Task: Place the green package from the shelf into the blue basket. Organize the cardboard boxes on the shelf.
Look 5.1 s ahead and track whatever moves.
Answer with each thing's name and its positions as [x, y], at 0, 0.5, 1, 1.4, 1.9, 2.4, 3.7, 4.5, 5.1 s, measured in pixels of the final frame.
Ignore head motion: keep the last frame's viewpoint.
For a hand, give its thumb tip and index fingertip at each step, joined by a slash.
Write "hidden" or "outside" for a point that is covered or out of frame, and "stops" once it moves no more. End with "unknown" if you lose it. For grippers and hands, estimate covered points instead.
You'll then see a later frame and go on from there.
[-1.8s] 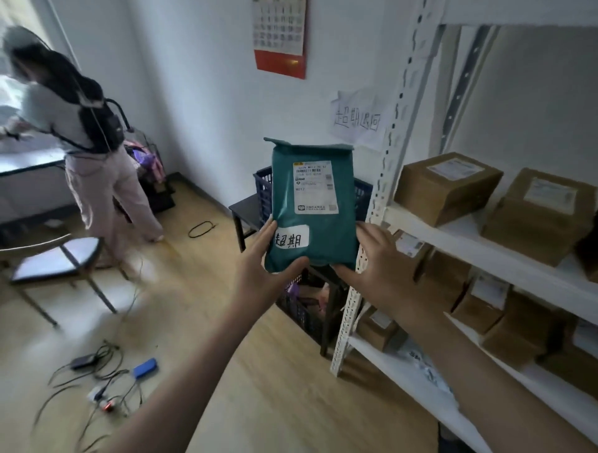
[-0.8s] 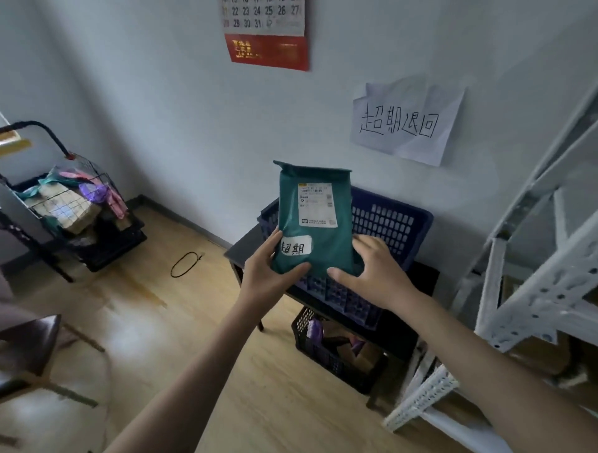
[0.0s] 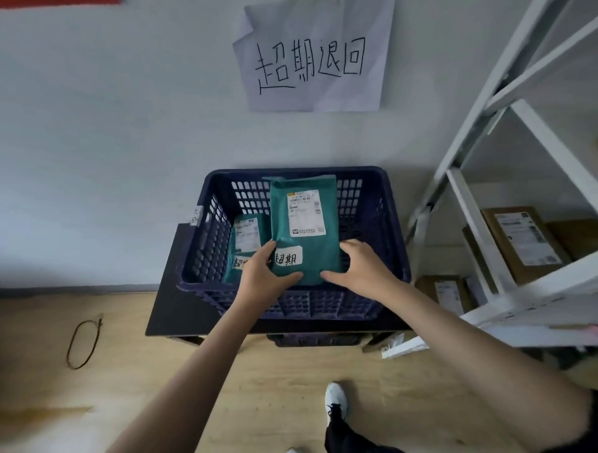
green plastic mailer package: [305, 229] [306, 244] [295, 266] [294, 260] [296, 251] [296, 251] [296, 251] hidden hidden
left hand: [303, 278]/[288, 249] [298, 275]/[288, 256] [285, 294]/[278, 276] [273, 256]/[266, 239] [258, 221]/[248, 191] [276, 236]/[258, 201] outside outside outside
right hand: [319, 273]/[328, 250] [317, 270]/[322, 260] [303, 278]/[308, 272] [302, 235]/[309, 225] [301, 212]/[314, 177] [338, 229]/[349, 191] outside outside outside

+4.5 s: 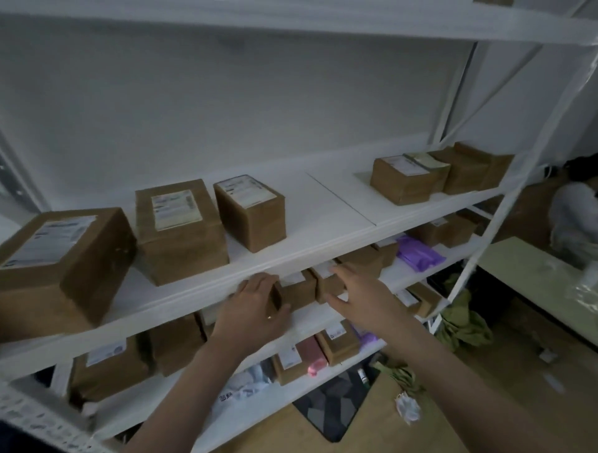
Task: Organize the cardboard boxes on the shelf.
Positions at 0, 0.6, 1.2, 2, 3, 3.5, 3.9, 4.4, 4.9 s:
cardboard box with white label: [402, 179] [402, 179] [402, 179] [402, 178] [423, 136] [423, 144] [414, 167] [400, 185] [360, 191]
left hand: [289, 301]/[278, 273] [382, 229]/[364, 213] [412, 212]/[392, 199] [408, 197]/[387, 184] [438, 173]/[429, 146] [436, 180]/[426, 152] [427, 197]/[411, 174] [408, 211]/[394, 191] [370, 216]/[357, 203]
right hand: [325, 289]/[328, 264] [418, 225]/[411, 210] [448, 208]/[436, 193] [431, 191]/[433, 191] [457, 165]/[460, 154] [457, 171]/[456, 161] [443, 189]/[441, 181] [426, 200]/[425, 197] [387, 204]/[385, 200]

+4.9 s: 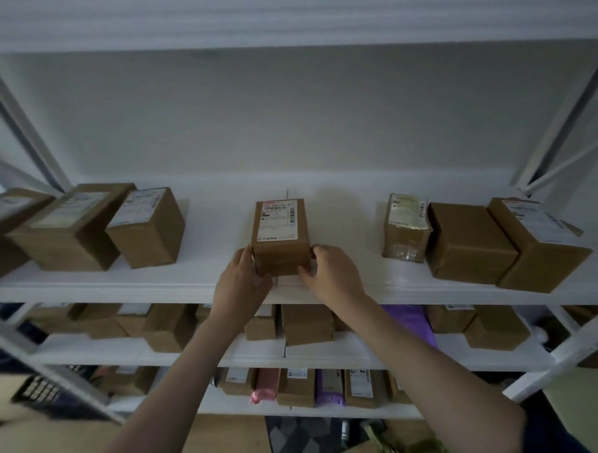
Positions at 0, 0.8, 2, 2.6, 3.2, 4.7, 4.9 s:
cardboard box with white label: [281, 235] [245, 229] stops
small box with yellowish label: [407, 227] [407, 227] [409, 219] [387, 227] [369, 235] [288, 234] [283, 235]
left hand: [269, 273]/[261, 251] [260, 296]/[238, 271] [398, 251]/[383, 228] [377, 271]/[370, 246] [358, 283]/[354, 260] [278, 274]/[276, 280] [266, 282]/[268, 281]
right hand: [298, 264]/[309, 256] [368, 276]/[373, 268] [408, 251]/[413, 248] [390, 269]/[392, 245] [374, 283]/[380, 248] [296, 264]/[302, 252] [294, 265]/[298, 252]

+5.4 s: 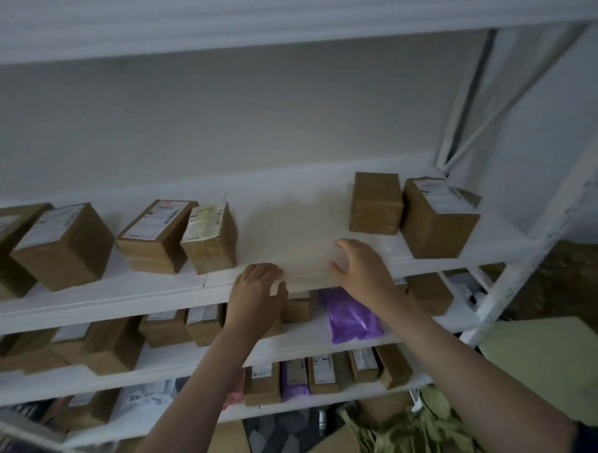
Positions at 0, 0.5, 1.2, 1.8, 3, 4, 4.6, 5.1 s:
wide cardboard box with white label: [377, 203] [377, 203] [357, 224] [355, 229] [291, 225] [305, 214] [307, 203] [302, 229]
left hand: [280, 288]/[281, 276] [355, 235]/[337, 214] [343, 255]/[333, 241] [347, 261]/[331, 226] [283, 259]/[260, 229] [308, 256]/[285, 214] [309, 250]/[280, 205] [298, 267]/[280, 227]
right hand: [331, 262]/[337, 241] [374, 245]/[406, 214] [361, 261]/[373, 237] [368, 265]/[378, 259] [312, 263]/[318, 248] [318, 254]/[324, 215] [321, 247]/[329, 206] [314, 262]/[319, 232]

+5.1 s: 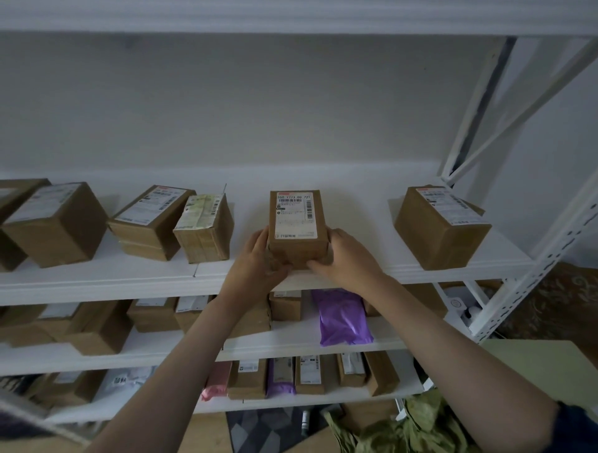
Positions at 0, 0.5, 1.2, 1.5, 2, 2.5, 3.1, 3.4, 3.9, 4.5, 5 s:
wide cardboard box with white label: [298, 227] [265, 218] stops
tall cardboard box with white label: [442, 227] [442, 227] [442, 227] [442, 227] [420, 221] [385, 185] [374, 198] [349, 213] [325, 214] stops
left hand: [290, 266]/[275, 223] [255, 253]/[240, 228] [342, 284]/[343, 271] [422, 271]/[404, 245] [439, 254]/[425, 222] [385, 235]/[375, 195] [373, 244]/[363, 204] [352, 253]/[338, 221] [324, 266]/[313, 246] [432, 255]/[421, 242] [447, 248]/[431, 207]
right hand: [307, 261]/[315, 232] [276, 247]/[281, 224] [433, 290]/[432, 277] [487, 269]/[498, 259] [429, 253]/[429, 228] [402, 226]/[408, 196] [389, 236]/[393, 209] [364, 241]/[365, 220] [364, 248]/[366, 225] [496, 227]/[494, 210] [462, 246]/[460, 234]

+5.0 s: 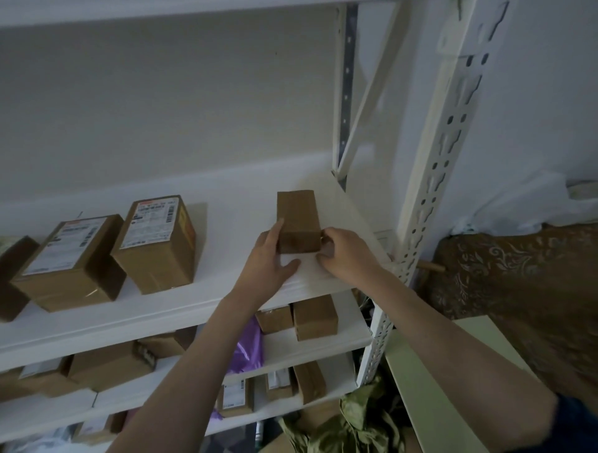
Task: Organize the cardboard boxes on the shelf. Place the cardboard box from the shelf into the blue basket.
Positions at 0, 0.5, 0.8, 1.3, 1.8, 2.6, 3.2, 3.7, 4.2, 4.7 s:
small box with handwritten sticker: [298, 221] [265, 235] [255, 237] [234, 246] [236, 234] [208, 228] outside outside outside hidden
left hand: [299, 262]/[279, 217] [265, 272]/[259, 260] [258, 266]/[248, 222] [232, 284]/[219, 262] [240, 273]/[231, 236] [220, 275]/[193, 231] outside outside outside outside
right hand: [317, 256]/[319, 241] [282, 258]/[285, 226] [279, 275]/[284, 265] [260, 270]/[266, 254] [245, 269]/[251, 233] [225, 274]/[236, 225] outside outside outside outside

